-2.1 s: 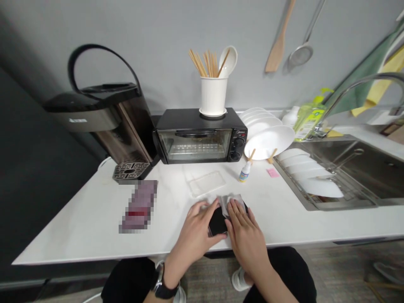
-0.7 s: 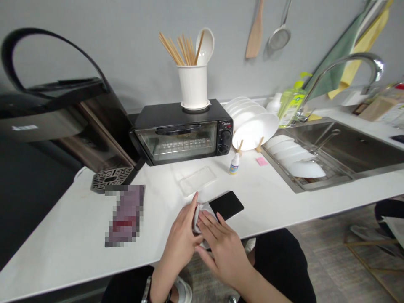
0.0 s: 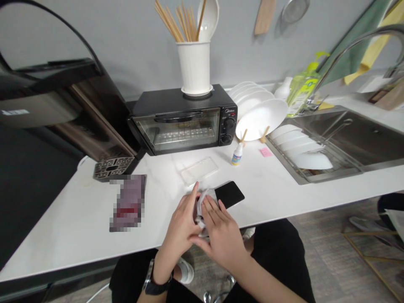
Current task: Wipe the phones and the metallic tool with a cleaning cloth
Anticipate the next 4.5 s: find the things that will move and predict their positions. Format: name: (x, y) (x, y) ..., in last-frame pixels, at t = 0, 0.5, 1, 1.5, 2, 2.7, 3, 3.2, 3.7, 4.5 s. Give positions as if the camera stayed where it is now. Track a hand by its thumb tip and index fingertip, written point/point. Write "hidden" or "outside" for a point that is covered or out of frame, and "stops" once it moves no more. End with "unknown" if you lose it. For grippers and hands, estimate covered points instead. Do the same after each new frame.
light grey cleaning cloth: (206, 208) (226, 196) (209, 212) (225, 199) (204, 210) (202, 205) (202, 209) (226, 207) (201, 206) (213, 198)
left hand: (200, 220)/(201, 186) (206, 221)/(194, 187) (205, 221)/(198, 187) (209, 219)/(197, 186) (204, 221)/(199, 187) (204, 221)/(197, 189) (203, 222)/(196, 188) (207, 221)/(196, 187) (204, 222)/(196, 188) (207, 219)/(200, 187)
right hand: (199, 236)/(203, 204) (226, 213)/(226, 193) (212, 239)/(211, 210) (221, 212)/(224, 192) (201, 241)/(201, 211) (198, 231)/(202, 202) (201, 243)/(201, 212) (231, 228)/(226, 207) (196, 231)/(200, 203) (209, 220)/(213, 195)

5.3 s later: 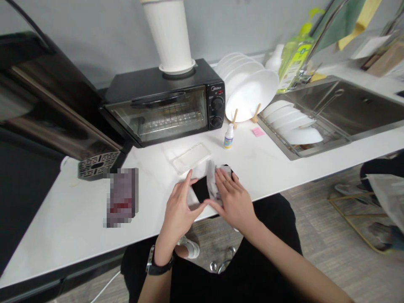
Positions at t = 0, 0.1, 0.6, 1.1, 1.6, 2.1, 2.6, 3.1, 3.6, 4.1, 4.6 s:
light grey cleaning cloth: (218, 180) (201, 188) (206, 183) (221, 188) (198, 196) (214, 181) (219, 187) (200, 192) (201, 186) (225, 176) (217, 190)
right hand: (211, 203)/(215, 177) (199, 216)/(201, 187) (205, 204)/(208, 179) (226, 207)/(222, 185) (201, 225)/(198, 200) (211, 200)/(213, 177) (225, 206)/(222, 185) (201, 224)/(200, 198) (201, 208)/(204, 183) (223, 198)/(223, 180) (224, 209)/(220, 190)

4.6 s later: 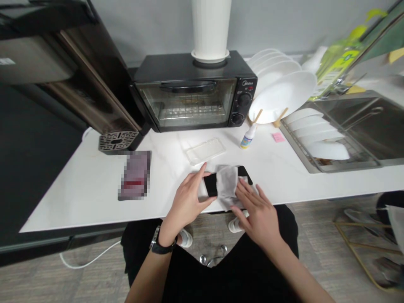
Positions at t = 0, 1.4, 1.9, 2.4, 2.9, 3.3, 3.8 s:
light grey cleaning cloth: (230, 186) (237, 169) (234, 169) (235, 174) (231, 174) (234, 180) (221, 185)
right hand: (235, 206)/(234, 187) (228, 196)/(231, 182) (230, 194)/(232, 176) (232, 198)/(235, 178) (221, 202)/(226, 179) (234, 205)/(235, 183) (225, 218)/(227, 192)

